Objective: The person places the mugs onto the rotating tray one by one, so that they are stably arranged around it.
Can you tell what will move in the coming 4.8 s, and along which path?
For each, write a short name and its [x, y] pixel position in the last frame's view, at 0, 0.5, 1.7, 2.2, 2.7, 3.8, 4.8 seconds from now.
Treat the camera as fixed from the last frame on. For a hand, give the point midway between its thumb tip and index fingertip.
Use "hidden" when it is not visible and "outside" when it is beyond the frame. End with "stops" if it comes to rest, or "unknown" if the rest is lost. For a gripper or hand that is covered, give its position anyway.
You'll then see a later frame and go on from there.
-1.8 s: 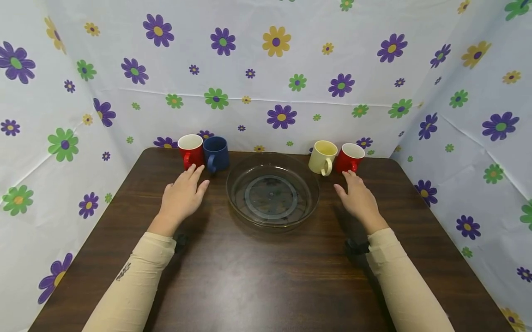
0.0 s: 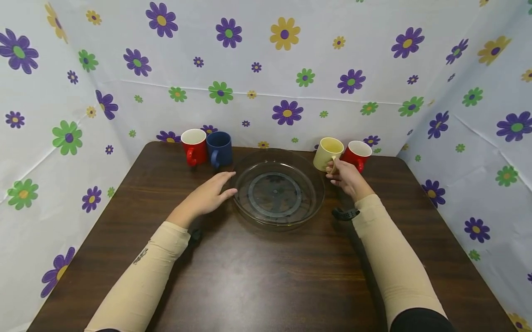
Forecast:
yellow mug: [327, 154] [328, 153] [329, 151] [328, 144] [326, 139] [304, 149] [286, 163]
right hand: [333, 161] [332, 163] [336, 161] [337, 156] [336, 151] [318, 158] [300, 167]

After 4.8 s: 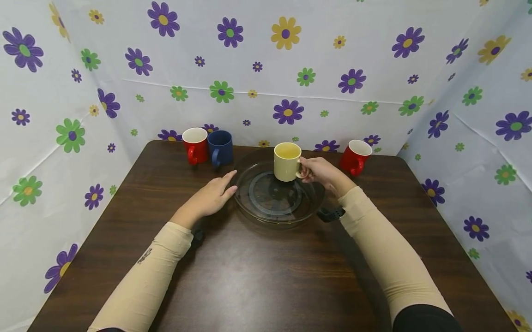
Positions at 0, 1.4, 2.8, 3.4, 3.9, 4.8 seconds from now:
right hand: [301, 166] [295, 159] [339, 159] [360, 168] [359, 164] [358, 163]

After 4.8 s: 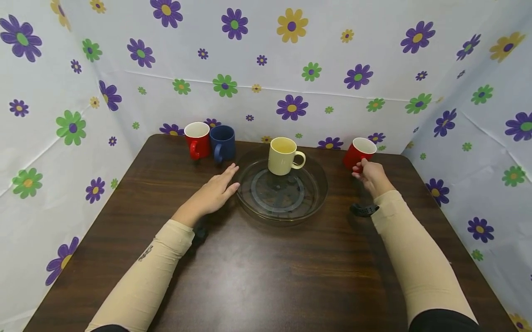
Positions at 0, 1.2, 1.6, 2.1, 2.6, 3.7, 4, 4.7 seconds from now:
red mug with white interior: [360, 153] [354, 150] [350, 149] [347, 144] [343, 143] [324, 150] [316, 156] [309, 165]
right hand: [362, 161] [358, 158] [355, 158] [354, 154] [351, 155] [331, 165] [324, 171] [315, 178]

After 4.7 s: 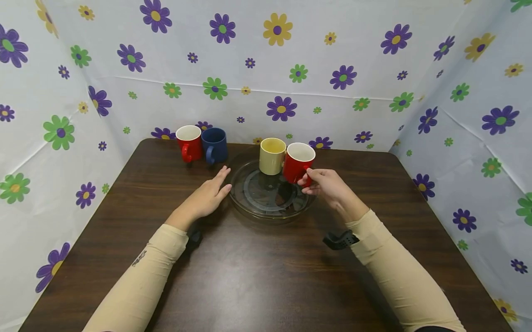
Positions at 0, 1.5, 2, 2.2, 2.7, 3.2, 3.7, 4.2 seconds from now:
right hand: [305, 176] [298, 181] [302, 182] [302, 181] [303, 181] [303, 181] [309, 171] [269, 171]

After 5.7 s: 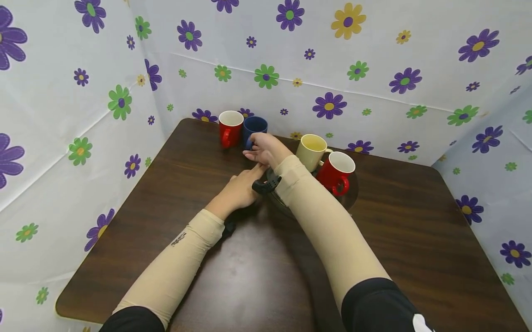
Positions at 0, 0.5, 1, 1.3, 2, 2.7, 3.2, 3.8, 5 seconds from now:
dark blue mug: [254, 131] [255, 131] [254, 130] [254, 131] [255, 125] [266, 118] [278, 124] [299, 139] [309, 169]
right hand: [252, 140] [247, 140] [244, 138] [245, 137] [249, 131] [264, 128] [279, 138] [305, 156] [314, 187]

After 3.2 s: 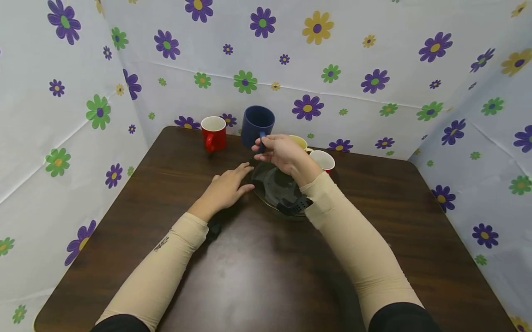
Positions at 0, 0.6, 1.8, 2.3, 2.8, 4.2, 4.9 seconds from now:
dark blue mug: [257, 126] [279, 140] [290, 169] [292, 174] [289, 171] [286, 167] [285, 166]
right hand: [258, 140] [283, 155] [294, 185] [292, 188] [282, 185] [268, 173] [264, 170]

